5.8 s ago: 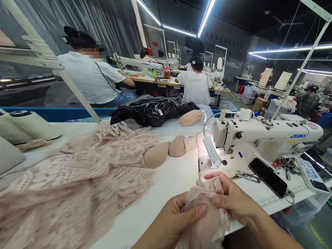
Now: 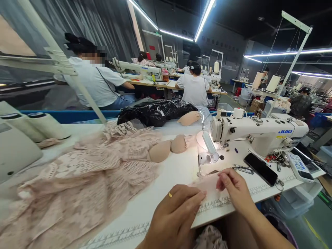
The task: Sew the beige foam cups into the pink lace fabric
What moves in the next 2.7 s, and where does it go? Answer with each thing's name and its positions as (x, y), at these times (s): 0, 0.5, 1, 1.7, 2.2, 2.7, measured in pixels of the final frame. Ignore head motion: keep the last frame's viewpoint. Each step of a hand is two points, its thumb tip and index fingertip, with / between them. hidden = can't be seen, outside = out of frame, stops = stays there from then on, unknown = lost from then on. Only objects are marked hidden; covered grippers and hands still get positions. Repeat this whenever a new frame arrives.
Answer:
beige foam cup: (209, 189) (198, 208) (202, 214) (205, 201) (207, 193) (231, 168)
pink lace fabric: (210, 234) (207, 184) (198, 184) (196, 198) (195, 210) (191, 235)
black thread snips: (246, 170) (232, 171) (209, 183) (234, 173) (231, 201) (247, 171)
left hand: (200, 202)/(199, 198) (201, 182)/(200, 178) (204, 185)/(205, 185) unknown
right hand: (222, 174)/(218, 179) (234, 166)/(230, 172) (209, 189)/(201, 178) (228, 180)/(225, 167) (219, 197)/(219, 203) (238, 165)/(242, 174)

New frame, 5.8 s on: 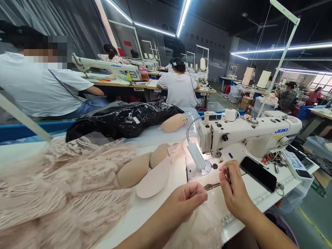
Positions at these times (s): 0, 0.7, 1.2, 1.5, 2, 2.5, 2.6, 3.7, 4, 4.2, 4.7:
pink lace fabric: hidden (198, 234) (194, 229) (194, 236) (202, 220) (199, 224) (203, 232) (205, 228) stops
black thread snips: (227, 176) (232, 175) (219, 199) (219, 203) (215, 184) (227, 180) (232, 177) (222, 190) (222, 190) stops
right hand: (224, 174)/(222, 179) (232, 169)/(232, 174) (203, 229)/(207, 206) (199, 229)/(205, 217) (201, 190)/(199, 193) (218, 177)/(220, 184) (223, 177)/(224, 184) (202, 215)/(210, 194) (202, 215)/(208, 195) (201, 212)/(208, 202) (204, 202)/(205, 201)

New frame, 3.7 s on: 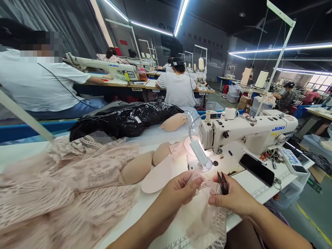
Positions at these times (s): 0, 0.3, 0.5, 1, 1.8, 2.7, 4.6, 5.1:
pink lace fabric: (207, 218) (208, 218) (209, 218) (209, 218) (201, 218) (201, 209) (205, 210) (205, 210)
black thread snips: (223, 184) (223, 184) (221, 185) (220, 184) (216, 188) (218, 181) stops
left hand: (205, 177)/(198, 188) (210, 188)/(203, 196) (212, 190)/(206, 196) (209, 184)/(203, 194) (204, 176)/(200, 192) (202, 177)/(196, 192) (204, 179)/(196, 196) unknown
right hand: (205, 206)/(211, 188) (205, 205)/(210, 189) (204, 203)/(210, 195) (207, 193)/(207, 194) (201, 192)/(208, 194) (211, 184)/(209, 179) (205, 188)/(208, 186) (206, 185)/(213, 186)

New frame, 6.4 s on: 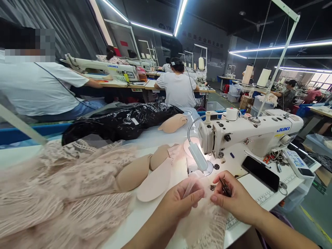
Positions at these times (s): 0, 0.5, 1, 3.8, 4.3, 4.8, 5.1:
pink lace fabric: (207, 223) (207, 223) (208, 222) (220, 240) (218, 229) (216, 219) (217, 219)
black thread snips: (225, 188) (229, 188) (229, 188) (228, 195) (234, 201) (228, 177) (225, 179)
left hand: (204, 187)/(197, 200) (204, 183)/(201, 194) unknown
right hand: (208, 199)/(214, 187) (209, 201)/(215, 185) (211, 199)/(216, 184) (216, 205)/(221, 211) (218, 223)/(216, 196) (213, 179)/(217, 186) (206, 194)/(214, 189)

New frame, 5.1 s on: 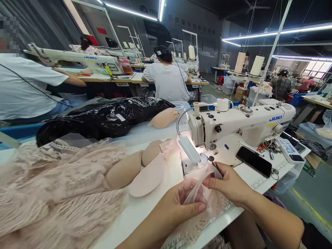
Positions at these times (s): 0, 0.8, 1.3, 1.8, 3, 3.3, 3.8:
pink lace fabric: (210, 207) (211, 206) (195, 219) (197, 216) (208, 206) (207, 209) (205, 197)
black thread snips: (218, 170) (219, 170) (222, 194) (222, 189) (219, 173) (223, 161) (228, 157)
left hand: (211, 203)/(207, 193) (211, 204)/(202, 204) (209, 195)/(204, 193) (208, 191)/(207, 188) (205, 184)/(203, 193) (203, 177)/(198, 200) (184, 185)/(196, 180)
right hand: (199, 185)/(207, 180) (201, 176)/(208, 176) (208, 199)/(207, 197) (207, 198)/(207, 192) (206, 177)/(206, 166) (221, 168)/(219, 161) (204, 173)/(206, 173)

